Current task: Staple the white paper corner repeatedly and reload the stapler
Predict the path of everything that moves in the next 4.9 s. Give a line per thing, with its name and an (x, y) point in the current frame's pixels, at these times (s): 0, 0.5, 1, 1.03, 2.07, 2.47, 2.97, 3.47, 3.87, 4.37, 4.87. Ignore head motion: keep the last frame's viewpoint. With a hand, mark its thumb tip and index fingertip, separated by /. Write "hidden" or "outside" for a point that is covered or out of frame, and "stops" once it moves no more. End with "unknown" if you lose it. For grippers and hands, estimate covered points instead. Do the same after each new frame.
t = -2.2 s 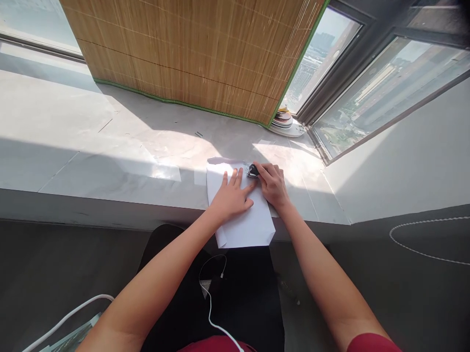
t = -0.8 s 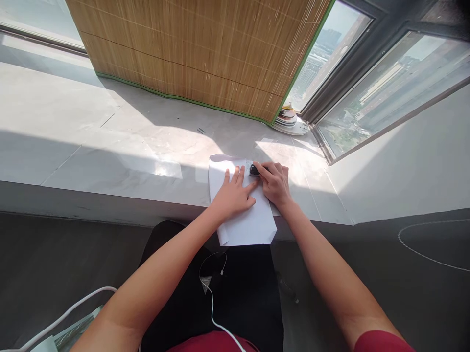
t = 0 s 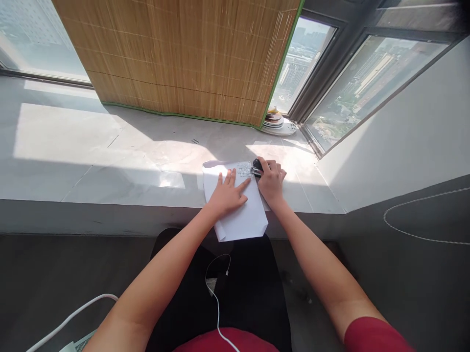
black stapler: (258, 168) (266, 165) (238, 171) (234, 173) (226, 178) (217, 174) (226, 168) (233, 175) stops
strip of staples: hidden hidden hidden hidden hidden hidden (180, 179) (195, 178) (217, 174) (264, 156) (265, 154)
left hand: (244, 194)/(248, 179) (243, 185)/(243, 168) (210, 176)/(215, 168) (210, 176)/(215, 167) unknown
right hand: (264, 172)/(257, 159) (270, 168)/(271, 166) (241, 175)/(244, 170) (236, 177)/(239, 171) (239, 173)/(232, 169) (225, 182)/(216, 178) (227, 176)/(227, 169) (235, 176)/(236, 169) (217, 175)/(213, 175) (266, 158)/(263, 158) (259, 154)/(257, 158)

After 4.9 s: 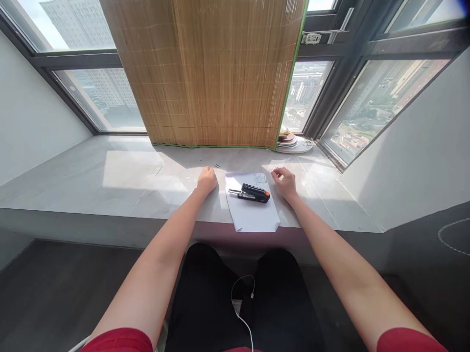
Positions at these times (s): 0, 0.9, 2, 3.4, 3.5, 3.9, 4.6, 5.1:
black stapler: (253, 194) (252, 192) (251, 192) (284, 186) (283, 187) (283, 187) (279, 185) (277, 186)
white paper sheets: (251, 202) (251, 202) (251, 202) (255, 200) (256, 200) (269, 208) stops
left hand: (216, 177)/(214, 175) (230, 183)/(228, 176) (233, 195)/(235, 192) (228, 184)/(230, 184) (228, 184)/(230, 184) (238, 186)/(236, 182) (273, 212)/(279, 199) (275, 212)/(279, 197)
right hand: (274, 173)/(272, 176) (253, 196)/(252, 189) (254, 197)/(252, 189) (287, 189)/(282, 181) (285, 190)/(281, 181) (282, 191)/(279, 181) (282, 188)/(275, 177) (281, 188)/(274, 177)

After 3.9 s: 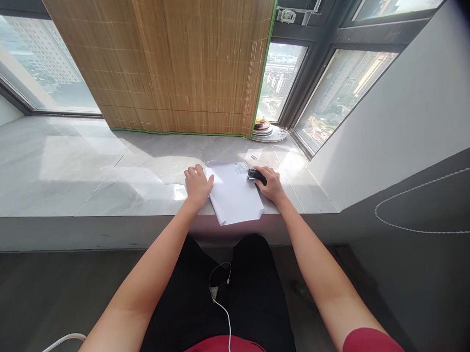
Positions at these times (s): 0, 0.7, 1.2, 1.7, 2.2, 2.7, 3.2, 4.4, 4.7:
black stapler: (257, 176) (253, 174) (251, 175) (252, 175) (251, 177) (261, 172) (271, 167) (252, 181) (256, 182)
white paper sheets: (234, 194) (234, 194) (234, 194) (234, 194) (234, 194) (234, 194) (234, 194) (255, 194) (256, 194)
left hand: (211, 176)/(209, 172) (246, 200)/(252, 187) (248, 200)/(252, 186) (248, 200)/(252, 185) (248, 200)/(252, 184) (248, 199)/(250, 184) (214, 177)/(215, 171) (163, 183)/(163, 174) (147, 184)/(146, 175)
right hand: (256, 179)/(252, 169) (255, 176)/(249, 166) (254, 176)/(248, 166) (255, 177)/(247, 167) (256, 179)/(245, 172) (265, 173)/(262, 163) (274, 170)/(275, 164) (262, 174)/(254, 167) (250, 169)/(251, 161)

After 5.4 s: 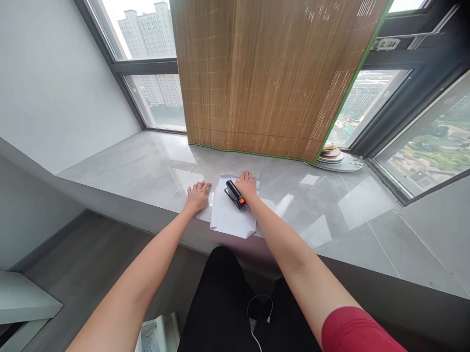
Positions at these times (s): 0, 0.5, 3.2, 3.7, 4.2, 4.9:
black stapler: (235, 195) (238, 198) (273, 205) (273, 205) (274, 204) (276, 208)
white paper sheets: (234, 207) (240, 211) (277, 220) stops
right hand: (239, 180)/(244, 173) (236, 186)/(233, 187) (273, 195)/(266, 192) (274, 190)/(270, 191) (272, 204)/(273, 197) (284, 219)/(281, 207)

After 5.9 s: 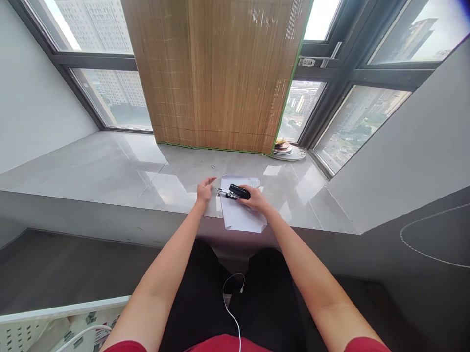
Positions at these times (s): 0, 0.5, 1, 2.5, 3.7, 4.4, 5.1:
black stapler: (237, 193) (225, 192) (246, 193) stops
strip of staples: hidden hidden (202, 195) (270, 169) stops
left hand: (212, 186)/(217, 179) (210, 181)/(215, 177) (201, 184)/(199, 191) (205, 182)/(201, 178) (215, 179)/(220, 174) (227, 184)/(230, 185) (232, 185)/(234, 186)
right hand: (239, 199)/(238, 191) (233, 195)/(222, 195) (243, 197)/(244, 195) (272, 170)/(270, 171) (269, 181)/(267, 181) (246, 195)/(245, 188) (246, 195)/(245, 189)

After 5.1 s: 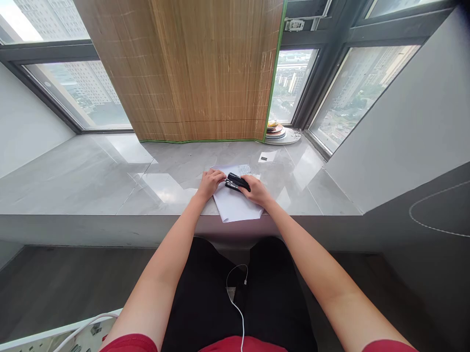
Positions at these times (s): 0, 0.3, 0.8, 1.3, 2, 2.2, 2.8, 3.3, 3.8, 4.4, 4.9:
black stapler: (238, 183) (237, 183) (237, 183) (244, 180) (270, 174) (272, 175) (271, 177) (267, 177) stops
white paper sheets: (237, 196) (237, 196) (237, 196) (237, 196) (239, 197) (241, 199) (245, 199) (250, 200) stops
left hand: (223, 179)/(226, 180) (220, 182)/(222, 177) (222, 189)/(228, 173) (213, 174)/(206, 171) (225, 171)/(228, 167) (236, 171)/(238, 171) (240, 171)/(241, 166) (260, 189)/(260, 175) (257, 185)/(259, 176) stops
right hand: (239, 188)/(238, 182) (240, 187)/(238, 182) (239, 188)/(237, 181) (244, 183)/(245, 176) (270, 176)/(270, 169) (273, 176)/(271, 169) (269, 177)/(264, 170) (266, 177)/(259, 169) (267, 176)/(259, 168) (265, 177)/(257, 169) (266, 178)/(256, 171)

